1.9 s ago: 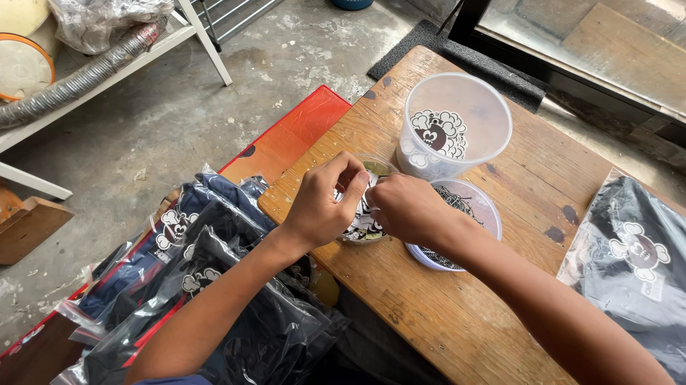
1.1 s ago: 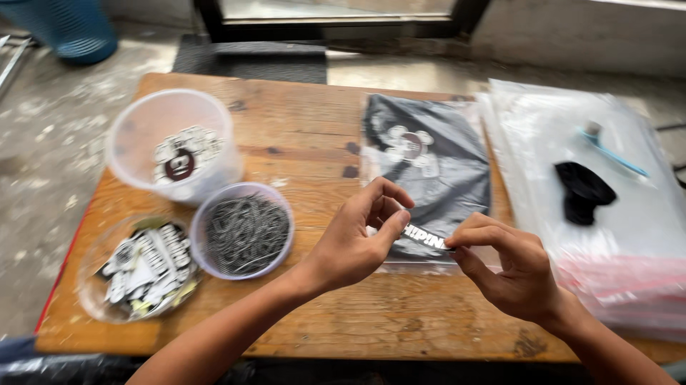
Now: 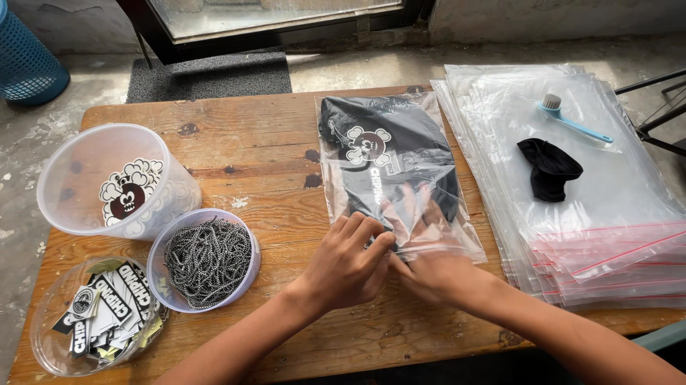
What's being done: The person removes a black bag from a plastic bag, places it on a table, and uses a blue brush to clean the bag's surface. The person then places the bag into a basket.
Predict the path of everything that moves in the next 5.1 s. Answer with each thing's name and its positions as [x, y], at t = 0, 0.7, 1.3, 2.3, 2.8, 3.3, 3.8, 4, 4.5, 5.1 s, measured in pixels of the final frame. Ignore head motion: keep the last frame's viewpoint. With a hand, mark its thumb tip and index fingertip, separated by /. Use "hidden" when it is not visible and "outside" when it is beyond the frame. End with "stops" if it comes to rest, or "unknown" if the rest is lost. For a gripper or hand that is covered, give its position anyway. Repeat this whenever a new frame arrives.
left hand: [383, 252]/[391, 241] [386, 259]/[385, 234] [383, 256]/[379, 234] [385, 261]/[391, 234] stops
right hand: [381, 253]/[390, 207] [488, 254]/[489, 255] [483, 250]/[486, 260] [483, 249]/[479, 252] [475, 251]/[474, 254] [471, 255]/[470, 255] [464, 256]/[465, 256] [466, 251]/[464, 256] [460, 251]/[461, 258] [454, 249]/[461, 262]

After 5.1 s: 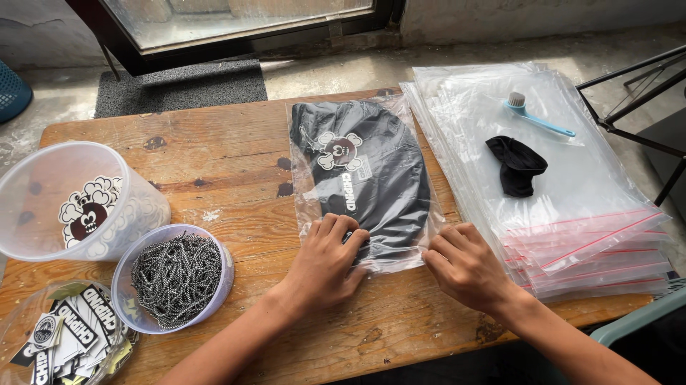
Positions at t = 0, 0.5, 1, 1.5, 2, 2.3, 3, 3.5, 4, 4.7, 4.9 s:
right hand: [427, 250]/[435, 263] [420, 253]/[423, 263] [413, 255]/[415, 260] [410, 252]/[414, 258] [408, 254]/[411, 261] [402, 253]/[411, 258] [398, 257]/[400, 262] [388, 261]/[392, 263] [383, 260]/[388, 266] stops

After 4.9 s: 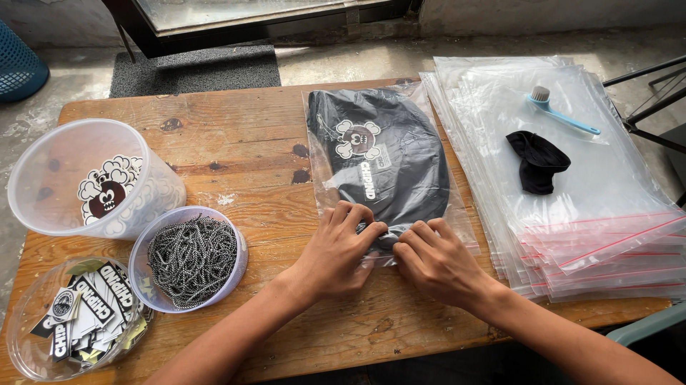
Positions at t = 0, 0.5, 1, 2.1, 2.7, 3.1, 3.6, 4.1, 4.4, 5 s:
black bag in clear zip bag: [382, 171] [381, 171] [381, 171] [381, 169] [380, 167] [380, 167] [380, 169] [379, 167] [380, 169] [366, 180]
CHIPIND logo sticker: [368, 181] [368, 181] [368, 181] [368, 181] [368, 181] [368, 181] [368, 181] [368, 181] [368, 181] [346, 184]
left hand: [369, 259]/[381, 234] [362, 265]/[379, 234] [363, 266]/[380, 232] [358, 269]/[378, 231] [340, 269]/[375, 233] [348, 267]/[376, 237] [341, 239]/[379, 223] [341, 237]/[378, 223] [350, 242]/[376, 225] [395, 266]/[362, 255]
right hand: [395, 250]/[402, 254] [387, 253]/[394, 255] [381, 254]/[387, 254] [371, 255]/[379, 254] [363, 252]/[371, 254] [359, 252]/[367, 252] [359, 254]/[363, 255] [352, 255]/[356, 256] [368, 250]/[387, 237] [361, 109]/[364, 84]

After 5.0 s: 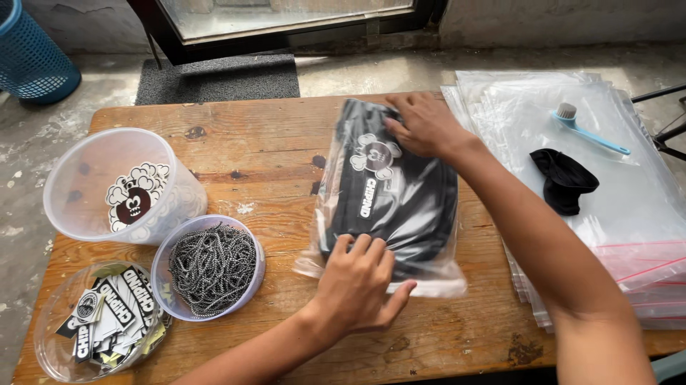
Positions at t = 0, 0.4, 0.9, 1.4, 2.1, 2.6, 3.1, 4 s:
black bag in clear zip bag: [388, 195] [400, 217] [448, 220] [427, 236] [388, 236] [392, 235] [388, 238] [386, 238]
CHIPIND logo sticker: [368, 198] [376, 207] [428, 202] hidden hidden hidden hidden hidden
left hand: [417, 285]/[382, 271] [387, 260]/[365, 237] [436, 266]/[453, 215] [431, 263]/[432, 231] [355, 217]/[362, 213] [373, 213]/[362, 183] [383, 210]/[401, 177] [382, 214]/[399, 180]
right hand: [383, 122]/[387, 97] [461, 160]/[476, 159] [501, 168]/[505, 162] [471, 210]/[438, 187] [391, 270]/[398, 200] [360, 283]/[376, 213] [359, 288]/[396, 219] [358, 291]/[391, 220]

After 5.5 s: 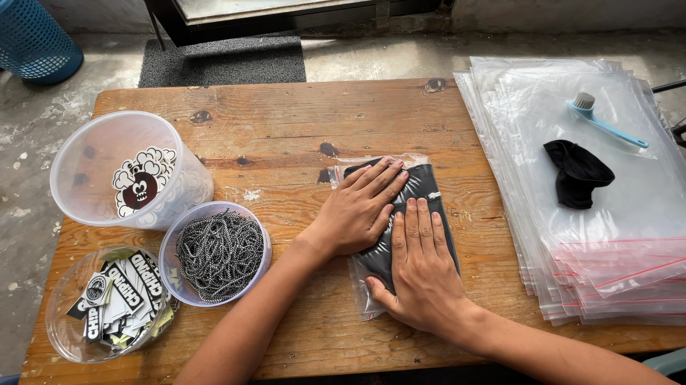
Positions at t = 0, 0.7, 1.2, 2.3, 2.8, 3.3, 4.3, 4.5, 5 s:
left hand: [391, 208]/[407, 175] [392, 207]/[409, 177] [397, 212]/[418, 181] [399, 204]/[421, 178] [385, 239]/[381, 216] [381, 253]/[385, 223] stops
right hand: [365, 279]/[398, 213] [370, 277]/[397, 216] [373, 269]/[418, 207] [372, 272]/[405, 215] [378, 274]/[408, 214] [338, 163]/[352, 166] [341, 169]/[347, 173] [342, 172]/[348, 175] [343, 174]/[348, 179]

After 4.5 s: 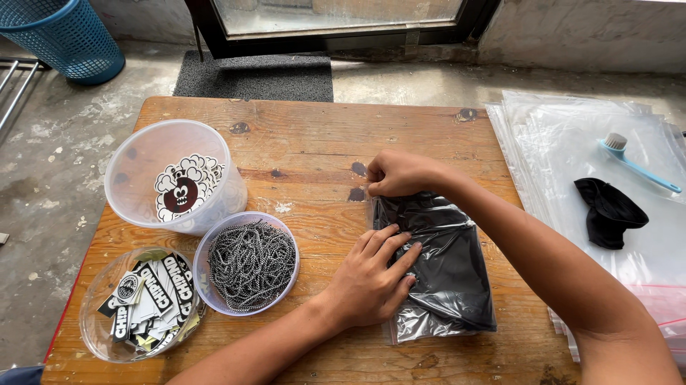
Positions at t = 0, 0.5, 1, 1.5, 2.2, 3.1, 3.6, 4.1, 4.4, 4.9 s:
black bag in clear zip bag: [435, 262] [437, 263] [437, 265] [435, 263] [470, 262] outside outside outside hidden hidden
CHIPIND logo sticker: hidden hidden hidden hidden [447, 236] outside outside outside hidden hidden
left hand: [413, 278]/[419, 246] [415, 279]/[422, 247] [416, 281]/[422, 249] [409, 274]/[421, 246] [391, 249]/[377, 235] outside outside outside outside outside
right hand: [373, 191]/[378, 195] [374, 193]/[378, 199] [376, 193]/[378, 196] [369, 176]/[373, 176] [512, 214]/[518, 221] [321, 261]/[321, 263] outside outside outside outside

